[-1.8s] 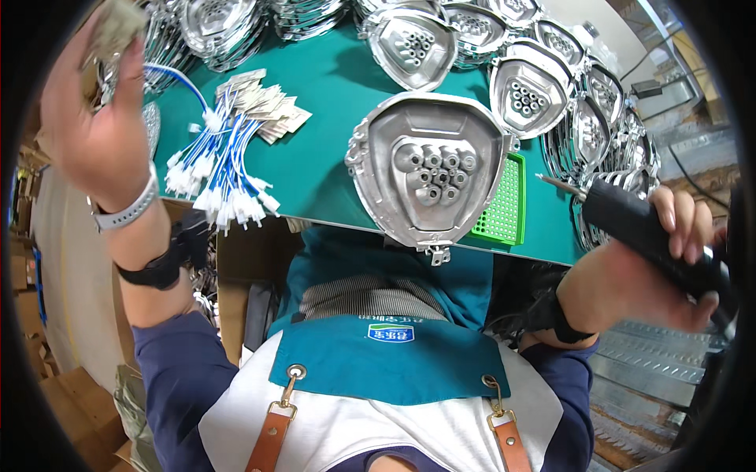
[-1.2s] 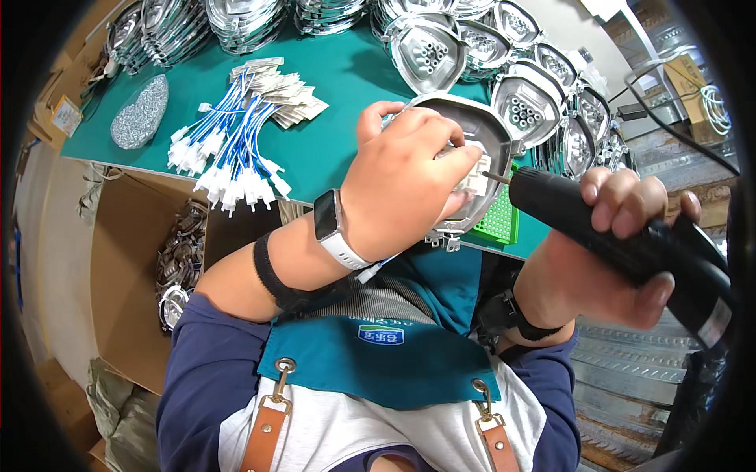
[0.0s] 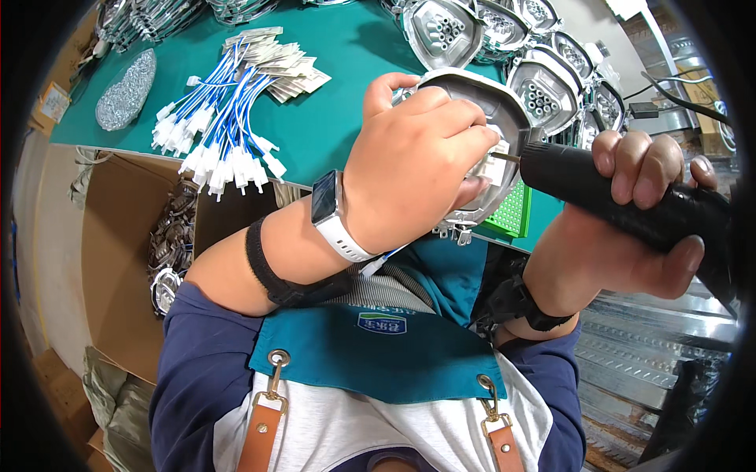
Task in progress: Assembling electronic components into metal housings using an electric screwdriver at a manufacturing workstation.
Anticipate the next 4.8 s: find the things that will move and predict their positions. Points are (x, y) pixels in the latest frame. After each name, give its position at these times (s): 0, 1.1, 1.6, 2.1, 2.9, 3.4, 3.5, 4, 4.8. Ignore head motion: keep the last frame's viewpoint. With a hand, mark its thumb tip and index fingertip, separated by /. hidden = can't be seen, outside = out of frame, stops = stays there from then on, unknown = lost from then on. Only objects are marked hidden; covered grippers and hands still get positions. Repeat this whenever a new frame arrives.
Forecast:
black electric screwdriver: (632, 201) (606, 163) (606, 142) (599, 132) (628, 218) (621, 198) (623, 187) (645, 158) (593, 140)
triangular metal housing: (467, 151) (467, 151) (467, 151) (467, 151) (467, 151) (467, 151) (467, 151) (467, 151) (156, 227)
white circuit board with blue wire: (487, 165) (476, 161) (470, 164) (477, 160) (479, 160) (477, 158) (477, 158) (474, 156) (149, 214)
left hand: (473, 178)/(494, 143) (458, 181)/(477, 142) (452, 183)/(473, 141) (454, 189)/(479, 134) (449, 178)/(464, 134) (451, 181)/(463, 136) (454, 181)/(465, 135) (453, 176)/(463, 132) (147, 199)/(177, 201)
right hand: (694, 280)/(699, 166) (606, 150)/(607, 128) (602, 145)/(591, 107) (571, 117)/(586, 103) (667, 299)/(706, 219) (662, 282)/(703, 184) (675, 243)/(698, 156) (684, 154)/(679, 90) (574, 126)/(586, 109)

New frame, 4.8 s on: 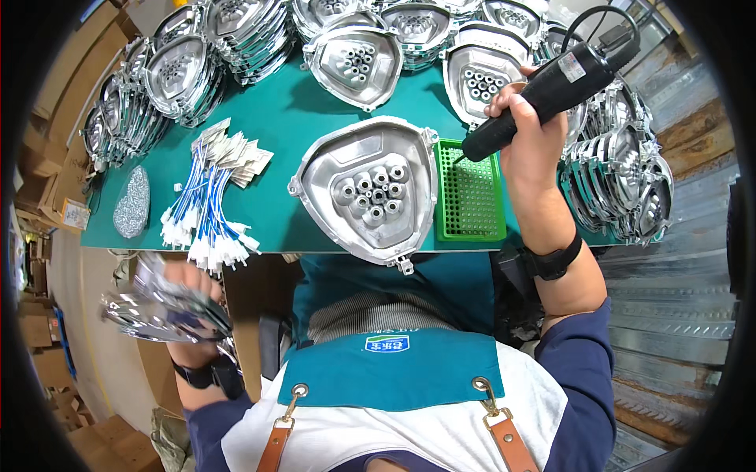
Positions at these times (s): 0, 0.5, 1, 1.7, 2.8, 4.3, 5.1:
black electric screwdriver: (541, 100) (512, 74) (511, 77) (625, 214) (531, 94) (593, 218) (527, 208)
triangular metal housing: (165, 313) (217, 358) hidden hidden hidden hidden hidden
white circuit board with blue wire: hidden hidden hidden (212, 128) (210, 215) (435, 272) (382, 193)
left hand: (156, 295)/(176, 292) (193, 351)/(197, 359) (189, 204)/(184, 183) (206, 134)/(199, 126) (230, 236)/(178, 179) (415, 294)/(419, 247) (377, 220)/(362, 182)
right hand: (510, 95)/(520, 69) (481, 75)/(502, 71) (477, 80)/(481, 64) (690, 252)/(685, 169) (513, 87)/(510, 60) (664, 240)/(650, 151) (609, 267)/(623, 103)

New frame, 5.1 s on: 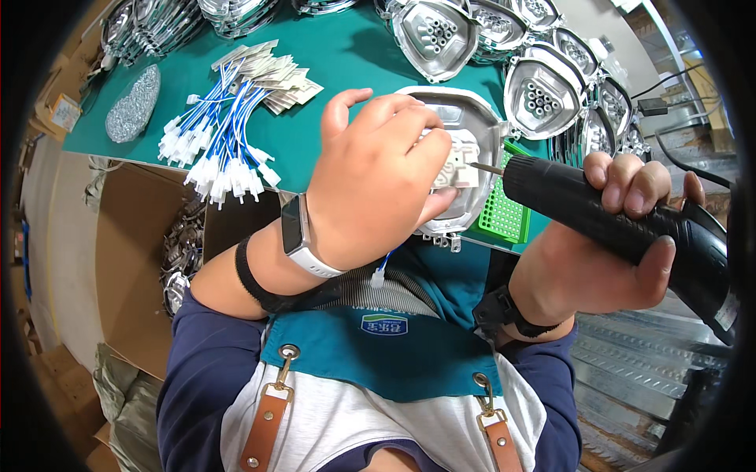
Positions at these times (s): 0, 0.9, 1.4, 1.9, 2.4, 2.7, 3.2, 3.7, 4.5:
black electric screwdriver: (620, 222) (603, 195) (593, 181) (628, 189) (601, 143) (595, 138) (590, 119) (612, 140) (601, 200)
right hand: (666, 276)/(694, 183) (660, 249)/(677, 140) (655, 224)/(661, 125) (683, 202)/(676, 114) (586, 129)/(600, 109) (581, 123)/(591, 102) (573, 112)/(581, 91) (610, 121)/(609, 120) (661, 242)/(673, 162)

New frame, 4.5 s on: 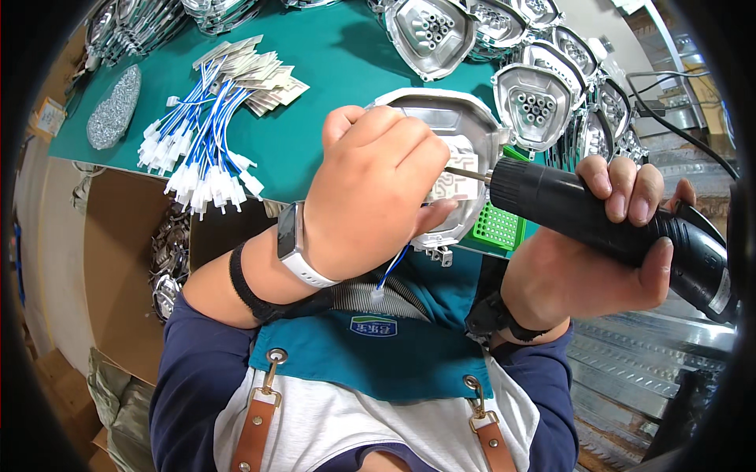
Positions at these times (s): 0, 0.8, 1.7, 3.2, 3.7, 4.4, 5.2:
black electric screwdriver: (608, 222) (608, 223) (631, 260) (631, 178) (618, 284) (572, 227) (558, 234)
triangular metal housing: (439, 169) (439, 169) (439, 169) (439, 169) (439, 169) (467, 184) (443, 173)
white circuit board with blue wire: (451, 177) (452, 175) (443, 167) (444, 177) (466, 198) (472, 177) (442, 174)
left hand: (442, 203)/(440, 159) (440, 202)/(441, 159) (439, 218)/(457, 199) (422, 200)/(432, 152) (340, 154)/(312, 78) (459, 199)/(457, 142) (447, 146)/(446, 91)
right hand: (666, 271)/(686, 187) (660, 276)/(689, 182) (688, 330)/(706, 242) (654, 186)/(662, 105) (642, 301)/(652, 250) (574, 250)/(554, 206) (566, 244)/(543, 201)

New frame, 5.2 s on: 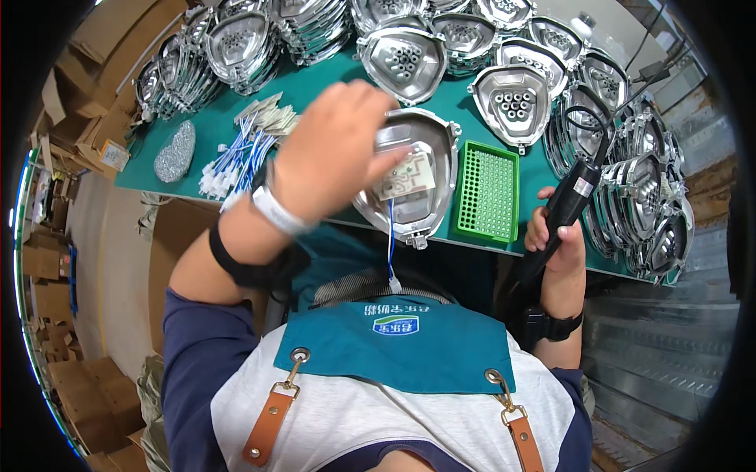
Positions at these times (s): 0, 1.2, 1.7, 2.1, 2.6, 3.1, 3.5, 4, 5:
black electric screwdriver: (558, 222) (557, 219) (572, 97) (548, 92) (528, 76) (561, 103) (570, 109) (575, 118) (562, 197)
triangular metal housing: (404, 175) (384, 107) (181, 279) (225, 314) hidden hidden hidden hidden hidden
white circuit board with blue wire: (404, 176) (376, 108) (179, 273) hidden hidden hidden hidden hidden hidden
white circuit board with blue wire: hidden hidden hidden hidden hidden (255, 110) (256, 110) (208, 67) (404, 177)
left hand: (403, 153)/(393, 112) (325, 70)/(343, 63) (184, 280)/(186, 282) (213, 330)/(217, 326) (189, 205)/(179, 192) (248, 116)/(247, 102) (251, 114)/(243, 112) (217, 74)/(200, 55) (405, 202)/(400, 166)
right hand: (564, 230)/(540, 192) (562, 229)/(536, 190) (560, 85)/(564, 62) (533, 84)/(534, 62) (500, 80)/(525, 70) (540, 107)/(554, 71) (551, 112)/(566, 73) (564, 112)/(576, 76) (608, 236)/(628, 124)

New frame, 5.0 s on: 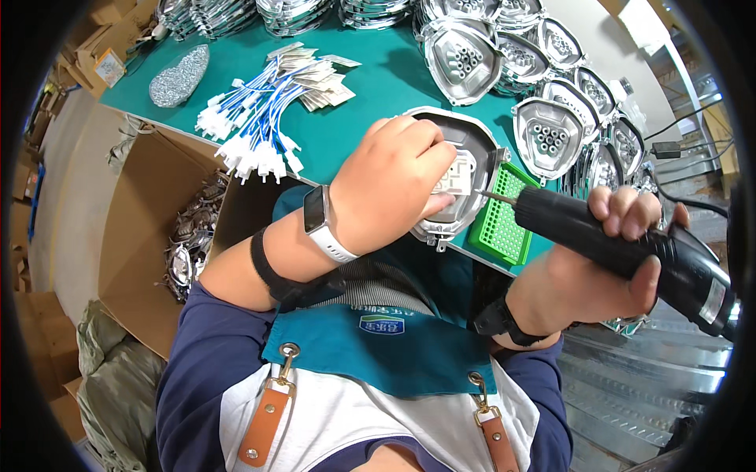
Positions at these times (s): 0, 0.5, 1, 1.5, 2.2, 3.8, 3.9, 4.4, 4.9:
black electric screwdriver: (620, 245) (601, 222) (587, 205) (571, 177) (600, 155) (617, 250) (574, 225) (563, 213) (574, 188)
left hand: (441, 201)/(453, 164) (447, 201)/(457, 166) (444, 200)/(455, 163) (440, 199)/(452, 169) (441, 200)/(449, 165) (426, 198)/(439, 156) (428, 200)/(440, 158) stops
right hand: (651, 286)/(680, 209) (609, 231)/(650, 161) (601, 215)/(637, 148) (557, 175)/(587, 97) (591, 139)/(607, 124) (664, 280)/(681, 224) (610, 294)/(657, 200) (582, 262)/(638, 173) (562, 199)/(602, 112)

